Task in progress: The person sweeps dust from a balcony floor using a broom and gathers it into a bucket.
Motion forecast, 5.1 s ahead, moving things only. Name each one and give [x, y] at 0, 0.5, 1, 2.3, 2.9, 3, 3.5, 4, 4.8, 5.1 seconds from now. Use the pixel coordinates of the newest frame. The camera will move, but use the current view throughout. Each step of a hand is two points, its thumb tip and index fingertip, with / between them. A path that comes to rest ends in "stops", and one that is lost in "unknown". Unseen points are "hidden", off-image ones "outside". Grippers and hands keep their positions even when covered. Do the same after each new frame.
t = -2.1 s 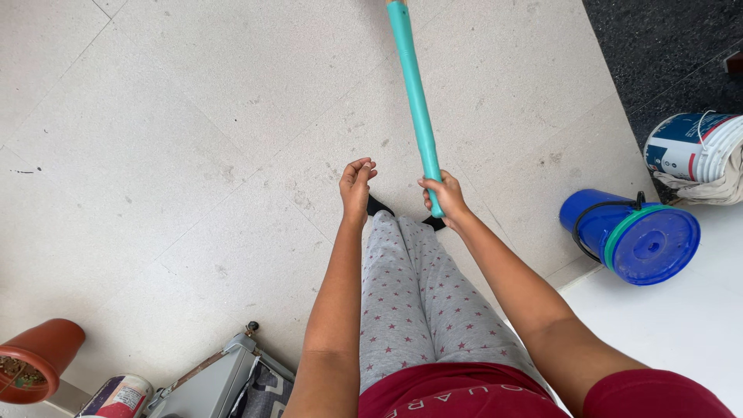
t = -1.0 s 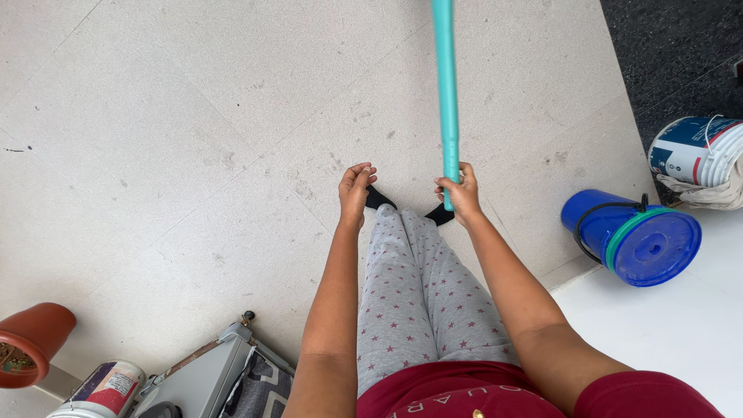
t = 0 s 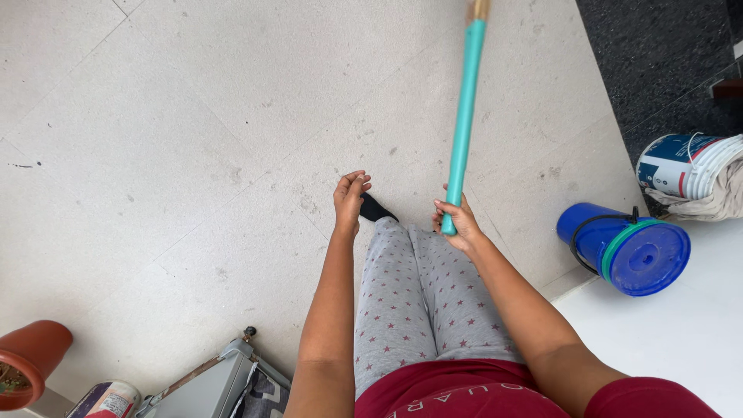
grass broom with teal handle: [475, 37] [394, 27] outside outside outside outside [365, 19] [404, 165] [378, 189] [436, 152]
left hand: [361, 178]/[364, 173] [359, 163]/[362, 158] [378, 137]/[381, 133] [385, 98]/[388, 96] [371, 115]/[374, 113] [371, 123]/[373, 121] [365, 130]/[363, 127] [394, 128]/[383, 122] [415, 132]/[407, 129] [411, 136]/[404, 132]
right hand: [433, 202]/[439, 190] [386, 148]/[392, 149] [482, 97]/[484, 101] [444, 41]/[451, 55] [481, 55]/[481, 63] [467, 73]/[468, 77] [457, 154]/[471, 140] [492, 141]/[508, 129] [533, 172]/[544, 158] [569, 140]/[583, 129]

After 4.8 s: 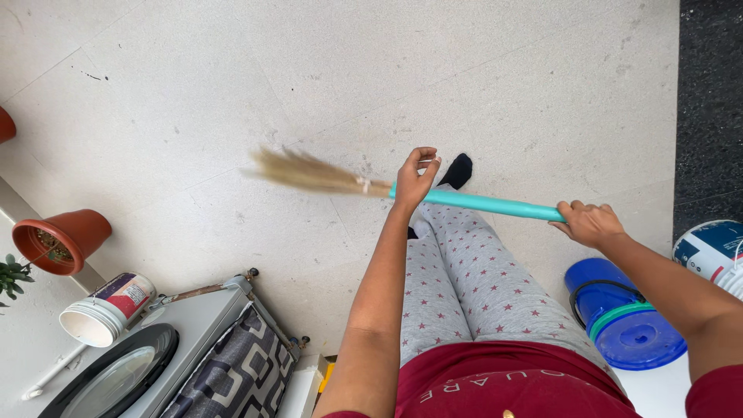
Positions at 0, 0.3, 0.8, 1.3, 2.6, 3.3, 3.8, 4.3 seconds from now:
grass broom with teal handle: [395, 192] [463, 171] [475, 23] [379, 225] [290, 232] [331, 41] [284, 20] [325, 223]
left hand: [437, 160]/[433, 152] [434, 161]/[430, 154] [422, 149]/[418, 140] [411, 149]/[409, 141] [283, 173]/[284, 166] [269, 163]/[271, 157] [274, 156]/[277, 150] [259, 168]/[259, 161]
right hand: [549, 224]/[566, 213] [599, 204]/[620, 197] [578, 154]/[601, 155] [442, 196]/[436, 190] [337, 204]/[341, 201] [340, 60]/[348, 70] [361, 160]/[377, 149] [349, 195]/[351, 193]

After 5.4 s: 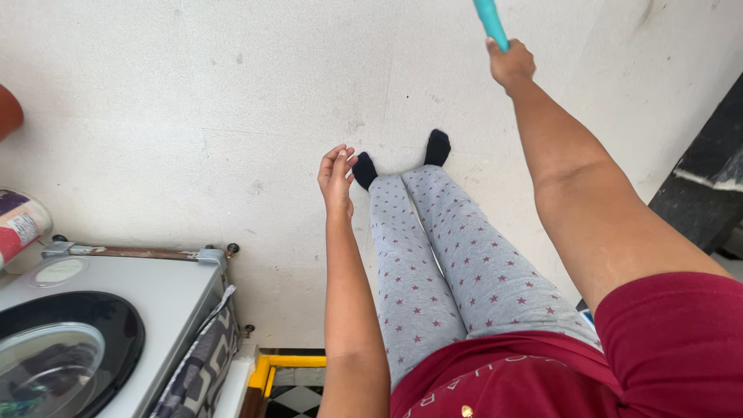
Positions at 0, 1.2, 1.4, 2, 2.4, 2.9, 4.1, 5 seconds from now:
grass broom with teal handle: [486, 12] [439, 133] [448, 149] [633, 106] [531, 208] [636, 203] [713, 214] [544, 293]
left hand: [344, 154]/[345, 149] [462, 175]/[460, 169] [472, 184]/[467, 177] [509, 203]/[501, 196] [586, 201]/[580, 192] [687, 195]/[699, 193] [671, 241]/[647, 237] [544, 304]/[534, 293]
right hand: [489, 42]/[498, 55] [455, 259]/[464, 260] [475, 258]/[480, 261] [552, 238]/[550, 248] [502, 288]/[505, 284] [607, 266]/[595, 266] [618, 278]/[604, 268] [434, 291]/[431, 295]

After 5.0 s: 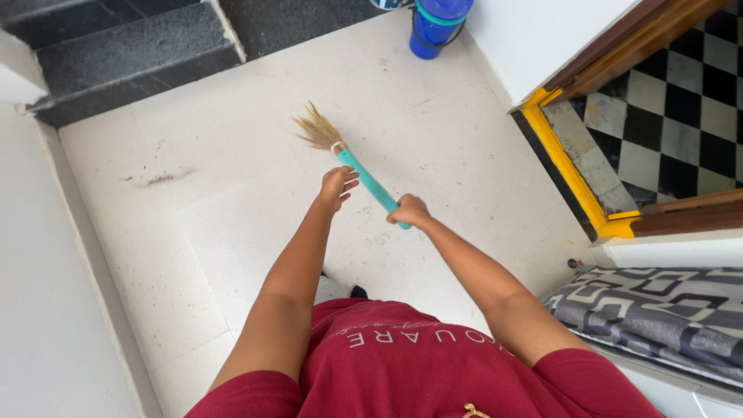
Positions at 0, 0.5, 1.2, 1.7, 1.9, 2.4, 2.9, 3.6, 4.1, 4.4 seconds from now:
grass broom with teal handle: [349, 160] [370, 153] [438, 203] [423, 230] [416, 218] [349, 198] [254, 187] [351, 189] [233, 177] [363, 144]
left hand: [350, 170]/[352, 170] [337, 190]/[339, 189] [333, 225]/[336, 224] [329, 257]/[333, 259] [321, 257]/[325, 260] [311, 257]/[316, 261] [294, 255]/[299, 258] [286, 239]/[290, 238] [279, 216]/[278, 212] [276, 210]/[275, 208]
right hand: [392, 223]/[399, 217] [402, 207]/[402, 209] [459, 270]/[457, 273] [404, 301]/[408, 301] [399, 293]/[408, 289] [380, 287]/[388, 265] [314, 254]/[315, 238] [346, 273]/[355, 269] [292, 256]/[299, 252] [359, 241]/[370, 236]

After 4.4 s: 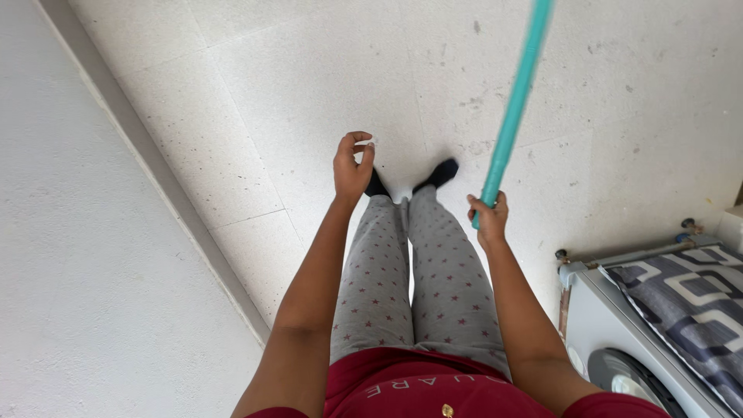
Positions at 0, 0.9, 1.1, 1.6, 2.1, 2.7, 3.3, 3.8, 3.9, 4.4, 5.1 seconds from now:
grass broom with teal handle: [537, 26] outside outside outside outside outside outside outside outside outside outside
left hand: [370, 145]/[367, 137] [467, 106]/[463, 104] [455, 101]/[451, 99] [446, 56]/[445, 50] outside outside outside outside outside outside outside
right hand: [468, 195]/[483, 190] [536, 60]/[550, 33] [475, 90]/[476, 63] [583, 53]/[584, 43] outside outside outside outside outside outside [625, 49]/[621, 33]

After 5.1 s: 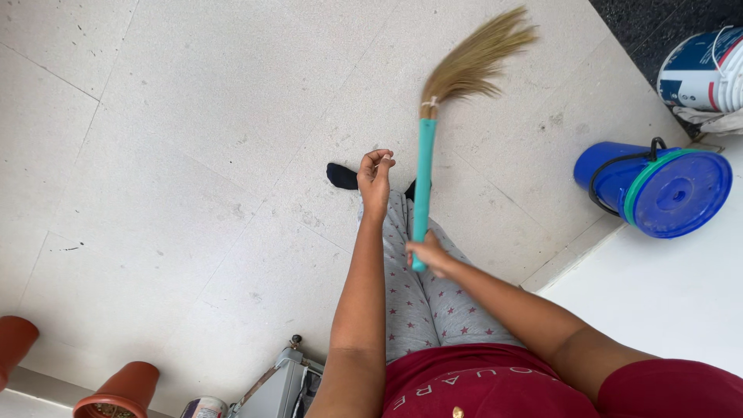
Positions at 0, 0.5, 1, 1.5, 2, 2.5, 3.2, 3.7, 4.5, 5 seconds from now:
grass broom with teal handle: [427, 130] [330, 56] [361, 117] [281, 34] [356, 25] outside outside outside outside outside
left hand: [385, 156]/[387, 152] [323, 141]/[325, 135] [310, 132]/[311, 126] [234, 97]/[235, 91] [277, 114]/[280, 109] [266, 122]/[269, 116] [328, 74]/[330, 70] [380, 21]/[381, 19] [361, 46]/[362, 45] [329, 66]/[330, 64]
right hand: [407, 245]/[415, 234] [355, 123]/[355, 117] [338, 222]/[345, 220] [317, 173]/[325, 162] [353, 163]/[359, 158] [396, 115]/[405, 106] [394, 45]/[402, 55] [433, 32]/[443, 24] outside outside

